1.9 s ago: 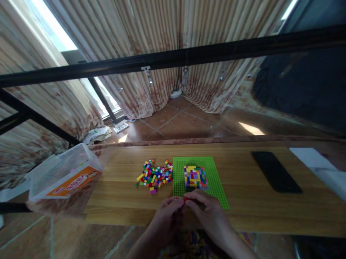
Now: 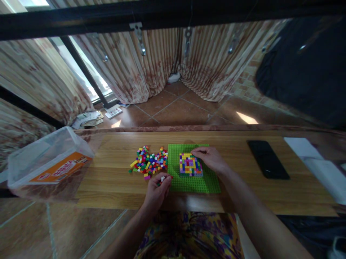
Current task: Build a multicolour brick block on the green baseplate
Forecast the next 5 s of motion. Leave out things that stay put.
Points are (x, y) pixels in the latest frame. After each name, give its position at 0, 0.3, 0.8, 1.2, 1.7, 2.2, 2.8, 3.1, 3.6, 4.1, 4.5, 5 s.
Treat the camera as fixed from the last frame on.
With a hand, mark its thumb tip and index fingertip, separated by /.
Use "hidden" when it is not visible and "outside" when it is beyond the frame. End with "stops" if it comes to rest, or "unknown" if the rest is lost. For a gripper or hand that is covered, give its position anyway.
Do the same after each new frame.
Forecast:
right hand: (192, 153)/(190, 155) (191, 153)/(189, 154) (192, 152)/(189, 154) (189, 152)/(186, 154) (190, 152)/(186, 156) (188, 154)/(186, 155) (184, 160)/(187, 151) (184, 160)/(186, 154) (186, 159)/(187, 154) (188, 159)/(187, 153) (188, 158)/(187, 154) (187, 170)/(183, 165)

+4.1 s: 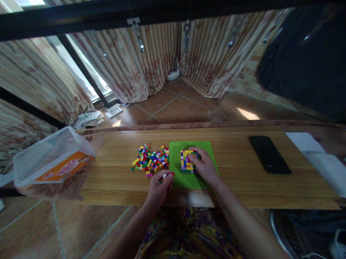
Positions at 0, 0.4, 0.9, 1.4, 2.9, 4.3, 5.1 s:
small red brick: (174, 174) (174, 174) (173, 173) (171, 175) (196, 150) (193, 150) hidden
left hand: (175, 173)/(173, 176) (175, 173)/(173, 176) (173, 173)/(173, 177) (173, 176)/(173, 180) (174, 176)/(174, 177) (169, 173)/(172, 174) (152, 165)/(166, 164)
right hand: (190, 155)/(188, 150) (190, 155)/(188, 150) (189, 167)/(185, 162) (174, 177)/(171, 174) (199, 150)/(195, 153) (192, 148)/(191, 151) (159, 182)/(154, 179)

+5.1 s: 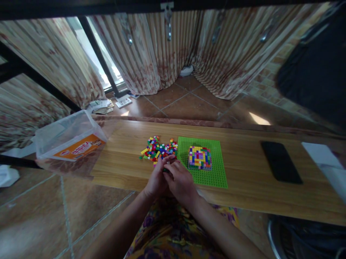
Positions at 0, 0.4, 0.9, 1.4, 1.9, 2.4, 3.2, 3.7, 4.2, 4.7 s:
small green brick: hidden hidden (176, 164) (183, 160) (211, 147) (206, 147) stops
left hand: (161, 156)/(174, 157) (166, 158)/(175, 158) (176, 167)/(175, 168) (176, 166)/(175, 167) (177, 165)/(176, 165) (177, 165)/(176, 165) (177, 165)/(177, 166) (177, 165)/(176, 165) (175, 165)/(176, 166) (174, 163)/(174, 172)
right hand: (166, 173)/(162, 169) (169, 168)/(164, 169) (179, 166)/(174, 163) (187, 162)/(180, 159) (214, 148)/(208, 147) (210, 147)/(205, 148) (207, 148)/(205, 147) (215, 146)/(214, 146) (183, 164)/(179, 161) (175, 165)/(172, 163)

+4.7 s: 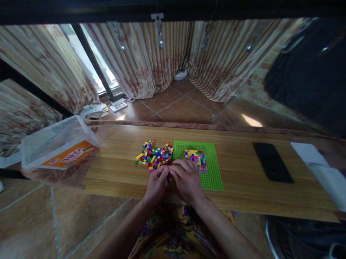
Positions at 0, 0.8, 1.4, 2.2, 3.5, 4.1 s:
long white brick: hidden (166, 180) (166, 180) (167, 181) (167, 173) (168, 173)
small orange-red brick: (169, 169) (206, 152) (204, 152) stops
left hand: (169, 168)/(170, 178) (169, 167)/(173, 169) (169, 168)/(173, 170) (170, 168)/(173, 170) (158, 162)/(170, 160) (181, 176)/(178, 177)
right hand: (171, 170)/(167, 168) (210, 152)/(205, 153) (206, 152)/(203, 152) (206, 153)/(202, 152) (169, 182)/(168, 182) (180, 175)/(176, 177)

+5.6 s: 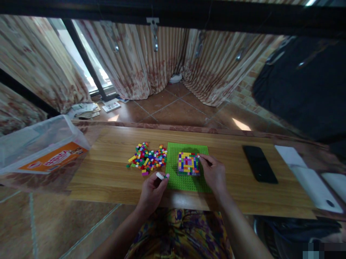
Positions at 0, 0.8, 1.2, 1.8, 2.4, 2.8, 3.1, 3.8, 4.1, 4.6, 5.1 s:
small pale pink brick: (168, 176) (168, 176) (168, 176) (168, 176) (169, 177) (169, 177) (168, 176) (164, 174) (164, 174) (181, 169) (200, 160)
right hand: (200, 157)/(197, 157) (201, 153)/(199, 152) (198, 153)/(197, 153) (202, 152)/(198, 152) (198, 152)/(195, 155) (194, 152)/(192, 154) (193, 152)/(191, 154) (166, 173)/(163, 171) (166, 174)/(164, 177) (184, 168)/(181, 167) (201, 161)/(199, 161)

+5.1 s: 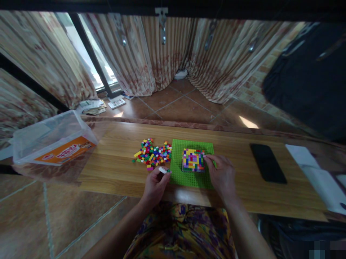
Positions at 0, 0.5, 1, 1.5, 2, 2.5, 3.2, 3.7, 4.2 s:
small white brick: hidden hidden hidden hidden hidden (170, 171) (169, 172) (183, 168) (208, 158)
right hand: (206, 158)/(204, 158) (205, 156)/(204, 155) (206, 156)/(205, 154) (204, 154)/(204, 153) (206, 154)/(205, 154) (194, 164)/(189, 162) (172, 174)/(168, 175) (186, 169)/(180, 168) (210, 160)/(206, 160)

